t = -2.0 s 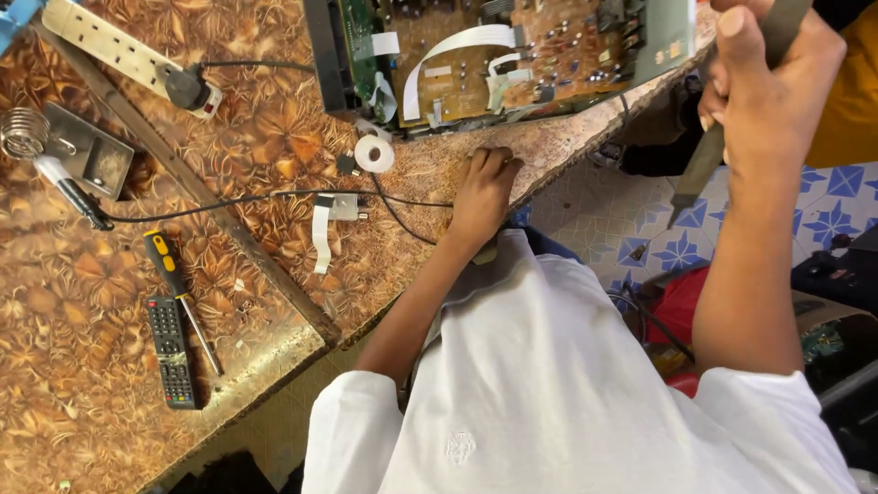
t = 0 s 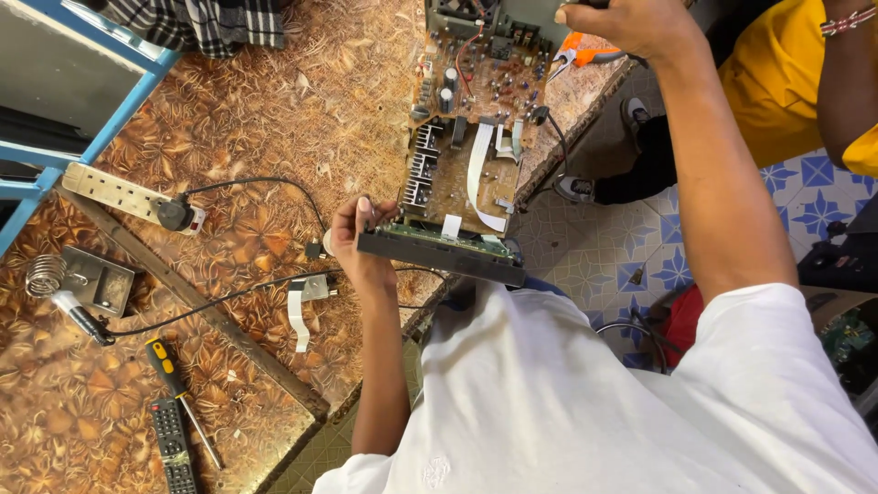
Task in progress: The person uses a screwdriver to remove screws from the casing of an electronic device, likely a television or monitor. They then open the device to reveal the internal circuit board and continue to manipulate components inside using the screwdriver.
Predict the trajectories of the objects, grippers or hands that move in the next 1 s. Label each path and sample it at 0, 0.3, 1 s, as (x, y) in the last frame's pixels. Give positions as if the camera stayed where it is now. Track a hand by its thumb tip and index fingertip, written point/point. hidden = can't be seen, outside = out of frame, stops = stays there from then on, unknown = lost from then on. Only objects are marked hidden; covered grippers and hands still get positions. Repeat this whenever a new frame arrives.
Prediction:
left hand: (363, 203)/(363, 201) (393, 232)/(392, 229) (377, 217)/(370, 213)

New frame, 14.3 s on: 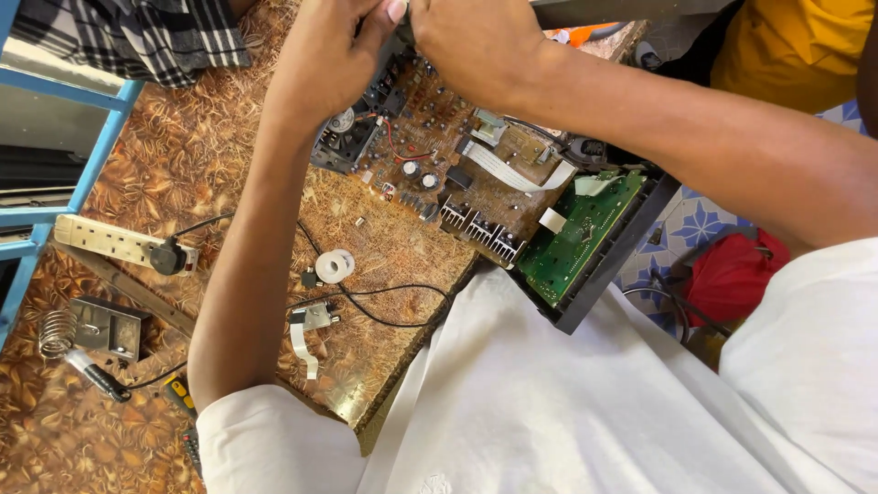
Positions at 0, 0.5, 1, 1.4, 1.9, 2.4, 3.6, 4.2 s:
long flat metal file: (604, 10) (544, 57) outside outside (547, 35) outside outside outside
left hand: (385, 9)/(398, 5) (392, 6)/(384, 27) (398, 1)/(378, 49) (391, 11)/(383, 52) (393, 5)/(375, 42) (390, 12)/(381, 53) stops
right hand: (445, 33)/(447, 27) (415, 44)/(445, 62) (421, 41)/(447, 34) (416, 44)/(446, 51) (417, 42)/(446, 56) (420, 43)/(448, 28) (416, 44)/(448, 24) (412, 43)/(448, 40)

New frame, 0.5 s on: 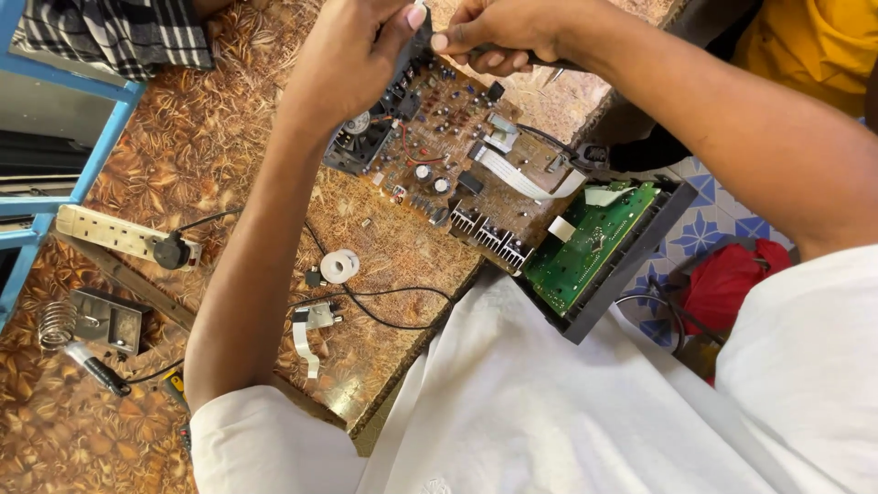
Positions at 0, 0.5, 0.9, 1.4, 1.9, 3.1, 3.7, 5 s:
long flat metal file: (562, 63) outside outside (567, 41) outside outside (639, 2) (628, 10)
left hand: (414, 7)/(404, 27) (420, 3)/(398, 50) (411, 12)/(402, 52) (415, 6)/(395, 43) (411, 13)/(400, 54) (413, 6)/(394, 51) (409, 10)/(398, 52) (394, 12)/(406, 3)
right hand: (433, 46)/(462, 65) (439, 42)/(465, 36) (434, 45)/(464, 53) (436, 44)/(464, 58) (437, 44)/(465, 30) (433, 46)/(466, 26) (430, 44)/(466, 42) (425, 53)/(453, 44)

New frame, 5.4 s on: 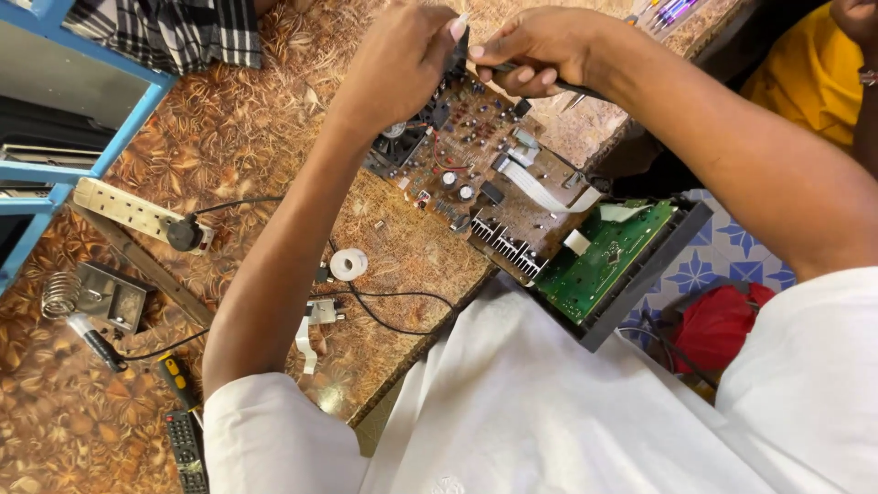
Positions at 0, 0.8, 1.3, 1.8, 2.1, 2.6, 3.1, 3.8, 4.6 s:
long flat metal file: (583, 91) (654, 45) (582, 99) (652, 84) (676, 62) (652, 43) (566, 75) (644, 41) (572, 94)
left hand: (447, 32)/(446, 62) (444, 35)/(444, 62) (439, 37)/(446, 55) (447, 30)/(451, 30) (439, 33)/(453, 17) (440, 35)/(441, 36) (443, 28)/(450, 31) (439, 31)/(444, 36) unknown
right hand: (474, 65)/(492, 81) (469, 66)/(498, 66) (474, 66)/(490, 85) (490, 65)/(491, 63) (476, 63)/(490, 78) (464, 70)/(498, 68) (464, 61)/(485, 87) (469, 62)/(488, 79) (471, 65)/(482, 87)

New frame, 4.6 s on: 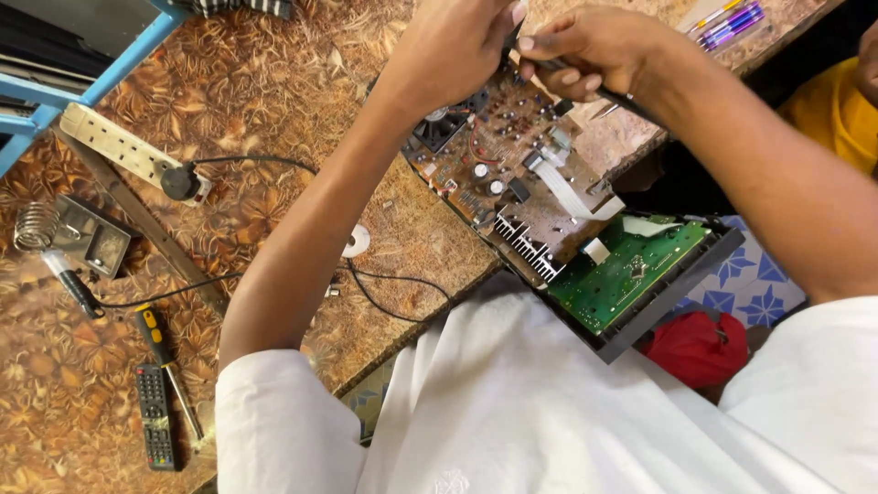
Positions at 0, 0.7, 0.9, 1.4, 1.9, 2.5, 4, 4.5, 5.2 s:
long flat metal file: (624, 103) (610, 94) (719, 56) (625, 95) (660, 77) (707, 53) (617, 114) (677, 128) hidden
right hand: (525, 55)/(533, 80) (523, 55)/(533, 77) (519, 48)/(542, 54) (527, 52)/(531, 71) (528, 50)/(531, 69) (513, 51)/(541, 61) (531, 45)/(536, 70) (667, 61)/(643, 93) (694, 211)/(677, 205)

